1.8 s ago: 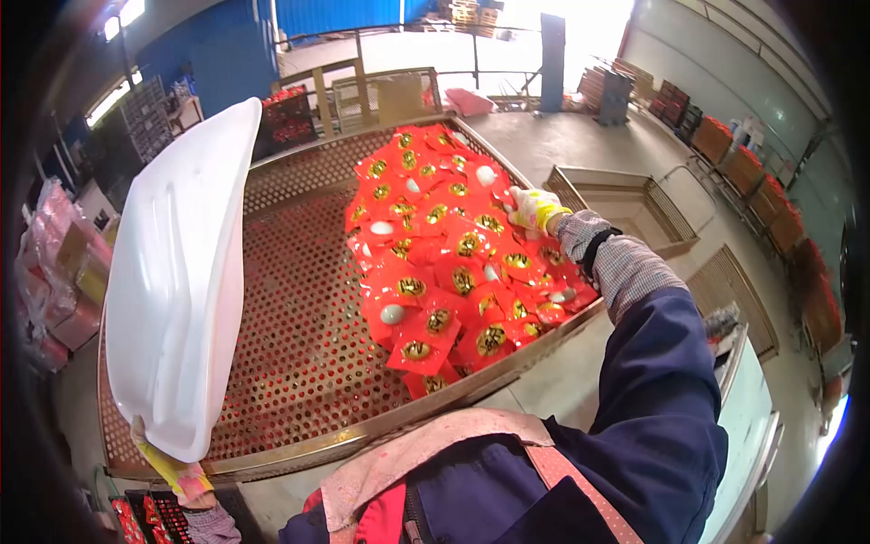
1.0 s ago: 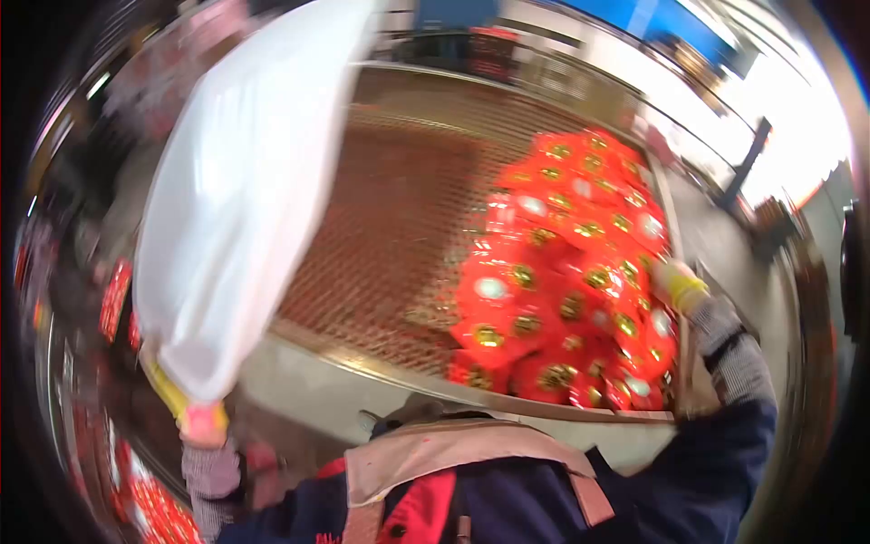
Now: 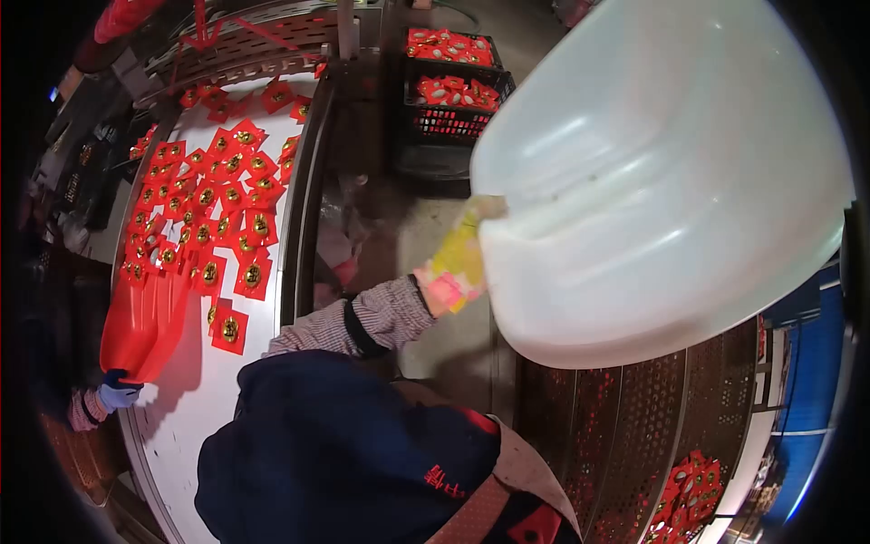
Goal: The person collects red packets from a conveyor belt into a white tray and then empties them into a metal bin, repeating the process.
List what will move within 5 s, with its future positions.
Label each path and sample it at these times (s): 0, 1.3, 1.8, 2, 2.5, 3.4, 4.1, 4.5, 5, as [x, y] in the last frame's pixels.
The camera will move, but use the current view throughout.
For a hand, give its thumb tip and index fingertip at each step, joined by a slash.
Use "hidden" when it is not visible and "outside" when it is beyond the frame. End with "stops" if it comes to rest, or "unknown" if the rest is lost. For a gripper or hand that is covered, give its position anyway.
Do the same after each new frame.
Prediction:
white plastic scoop tray: [652, 184] [225, 524] [234, 463] [224, 429] [239, 411] [227, 312] [225, 316] [223, 288] [231, 266]
bunch of red egg packets: [245, 238] [245, 238] [257, 249] [242, 249] [242, 233] [248, 161] [251, 184] [252, 207] [260, 213]
left hand: [501, 207]/[522, 202] outside [216, 539]/[200, 533] [197, 504]/[182, 497] [214, 491]/[200, 489] [176, 383]/[169, 383] [184, 385]/[171, 383] [183, 353]/[169, 349] [188, 330]/[177, 335]
right hand: outside/[672, 543] [296, 260]/[277, 252] [288, 248]/[279, 231] [253, 303]/[236, 309] [240, 283]/[231, 274] [342, 106]/[343, 94] [299, 165]/[295, 155] [271, 224]/[270, 220] [303, 133]/[303, 119]

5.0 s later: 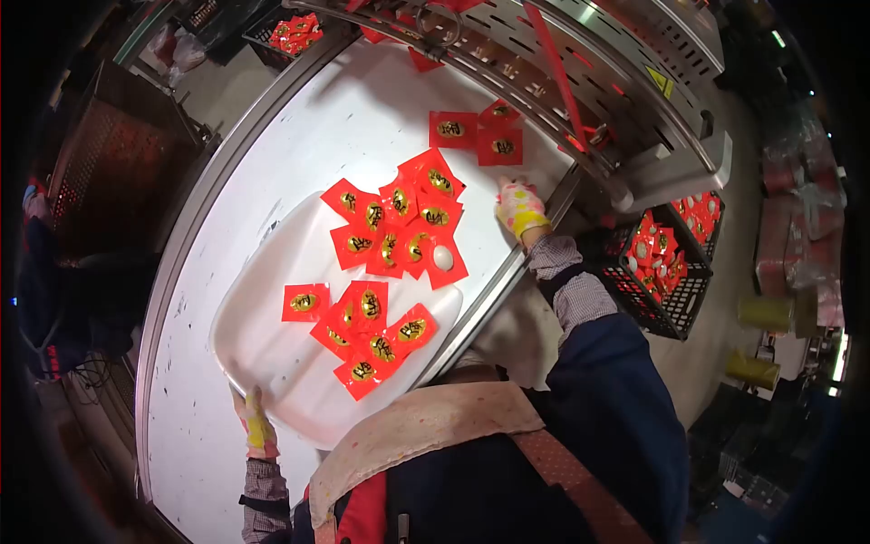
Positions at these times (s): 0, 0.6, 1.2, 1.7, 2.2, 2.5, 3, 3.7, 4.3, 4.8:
white plastic scoop tray: [326, 320] [334, 319] [337, 314] [325, 339] [323, 354] [340, 382] [472, 429] outside outside outside
bunch of red egg packets: [387, 265] [389, 261] [348, 300] [348, 321] [344, 343] [359, 377] [490, 444] outside outside outside
left hand: [254, 388]/[236, 366] [256, 381]/[238, 361] [268, 365]/[253, 345] [265, 392]/[255, 377] [262, 391]/[253, 370] [264, 409]/[252, 383] [333, 325]/[349, 295] outside outside unknown
right hand: [491, 204]/[501, 179] [461, 153]/[454, 124] [360, 313]/[333, 295] [448, 318]/[447, 279] [438, 360]/[451, 297] [460, 380]/[462, 325] [560, 490]/[576, 462] outside outside outside

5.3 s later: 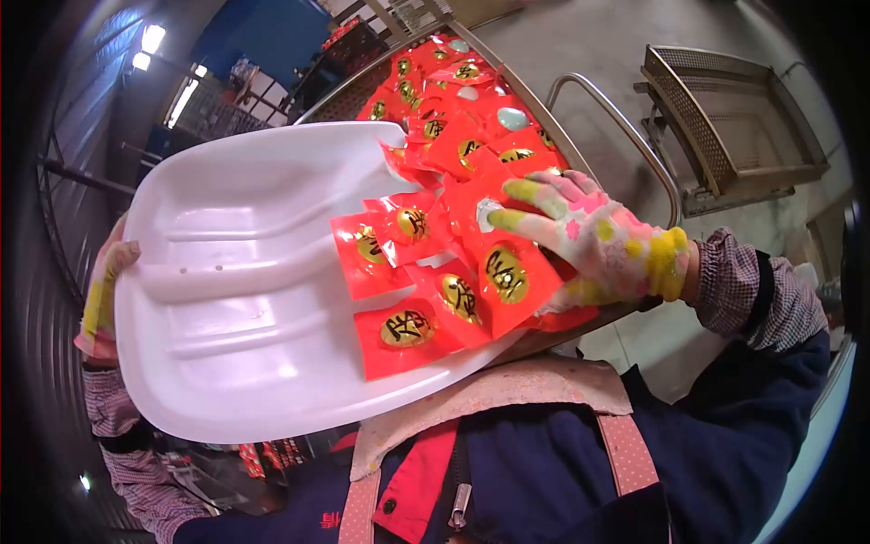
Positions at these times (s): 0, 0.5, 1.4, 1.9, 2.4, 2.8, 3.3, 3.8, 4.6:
white plastic scoop tray: [299, 279] [260, 306] [271, 294] [280, 291] [280, 291] [281, 286] [265, 287] [257, 277] [262, 263]
bunch of red egg packets: [442, 258] [443, 275] [460, 265] stops
left hand: [120, 237]/[150, 200] [137, 299]/[152, 259] [203, 338]/[212, 329] [240, 336]/[248, 335] [241, 339]/[250, 334] [242, 336]/[251, 332] [229, 361]/[239, 353] [231, 363]/[240, 355] [233, 355]/[243, 347]
right hand: [548, 297]/[503, 216] [498, 317]/[481, 303] [407, 309]/[401, 282] [430, 190]/[421, 170] [433, 196]/[434, 188] [465, 84]/[466, 66] [420, 87]/[414, 72] [463, 114]/[452, 93] [459, 87]/[463, 75]

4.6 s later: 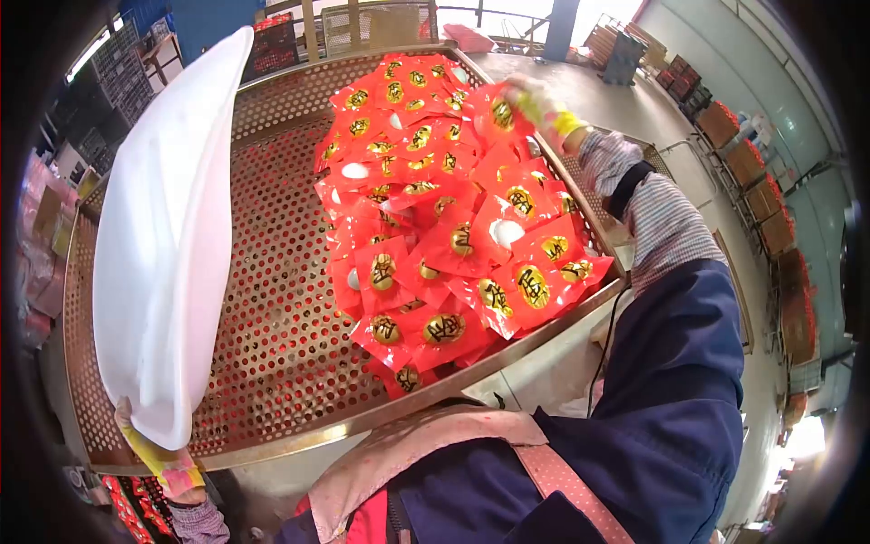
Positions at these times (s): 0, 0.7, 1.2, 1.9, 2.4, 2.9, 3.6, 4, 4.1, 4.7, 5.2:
white plastic scoop tray: [166, 245] [91, 325] [100, 328] [117, 334] [177, 397] [186, 432] outside outside outside outside outside
single red egg packet: [500, 114] [602, 82] [606, 126] [604, 214] [577, 246] hidden hidden hidden hidden hidden hidden
left hand: [120, 398]/[130, 382] [177, 534]/[155, 514] unknown
right hand: [501, 93]/[499, 84] [608, 63]/[602, 56] unknown

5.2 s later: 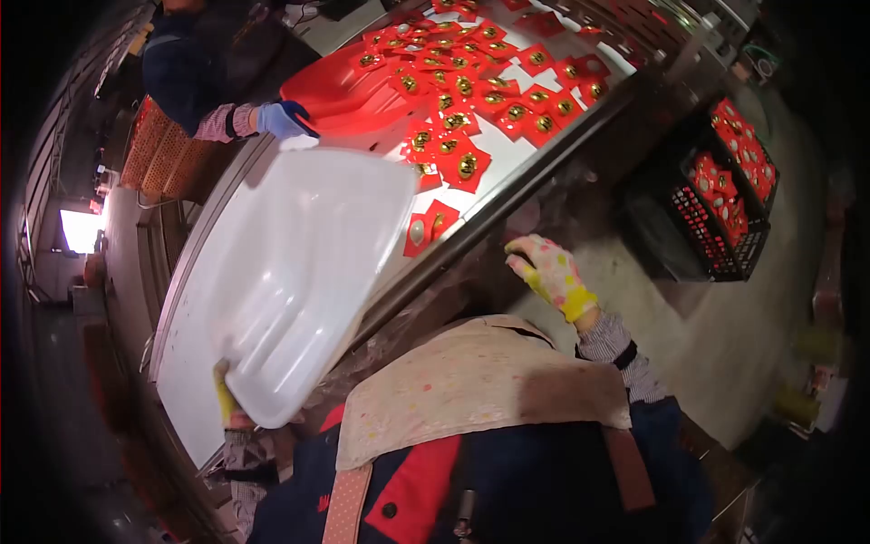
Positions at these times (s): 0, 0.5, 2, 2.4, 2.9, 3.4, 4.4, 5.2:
white plastic scoop tray: [310, 279] [286, 289] [385, 201] [388, 193] [424, 163] [425, 183] [438, 152] [697, 242]
bunch of red egg packets: [489, 136] [489, 136] [501, 129] [498, 121] [459, 132] [456, 129] [439, 147] [686, 221]
left hand: [223, 361]/[234, 341] [208, 340]/[203, 327] [303, 242]/[285, 231] [316, 227]/[299, 214] [351, 192]/[334, 181] [339, 214]/[325, 215] [351, 196]/[359, 198] [523, 29]/[544, 36]
right hand: [513, 262]/[514, 252] [436, 239]/[439, 219] [564, 86]/[571, 66] [559, 97]/[567, 92] [459, 146]/[464, 131] [535, 63]/[546, 50] [517, 104]/[526, 103] [758, 374]/[763, 359]

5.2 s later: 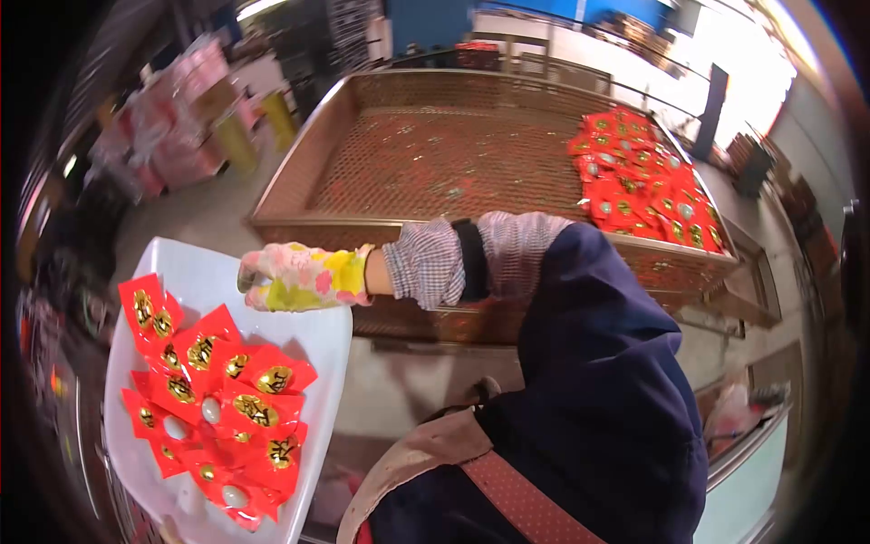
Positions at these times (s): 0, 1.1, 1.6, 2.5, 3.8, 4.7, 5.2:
white plastic scoop tray: [224, 394] [700, 178] [707, 166] [671, 124] [555, 165] [528, 190] [585, 174]
bunch of red egg packets: [217, 408] [695, 181] [702, 185] [691, 209] [682, 215] stops
left hand: [171, 534]/[167, 516] [689, 107]/[678, 110] [708, 100]/[696, 97] [694, 67]/[679, 63] [522, 115]/[512, 117] [479, 161]/[471, 163] [554, 146]/[540, 152]
right hand: [259, 308]/[255, 288] [724, 220]/[721, 221] [721, 227]/[717, 227] [711, 225]/[707, 207] [670, 178]/[670, 170] [697, 186]/[696, 181] [681, 203]/[673, 189]

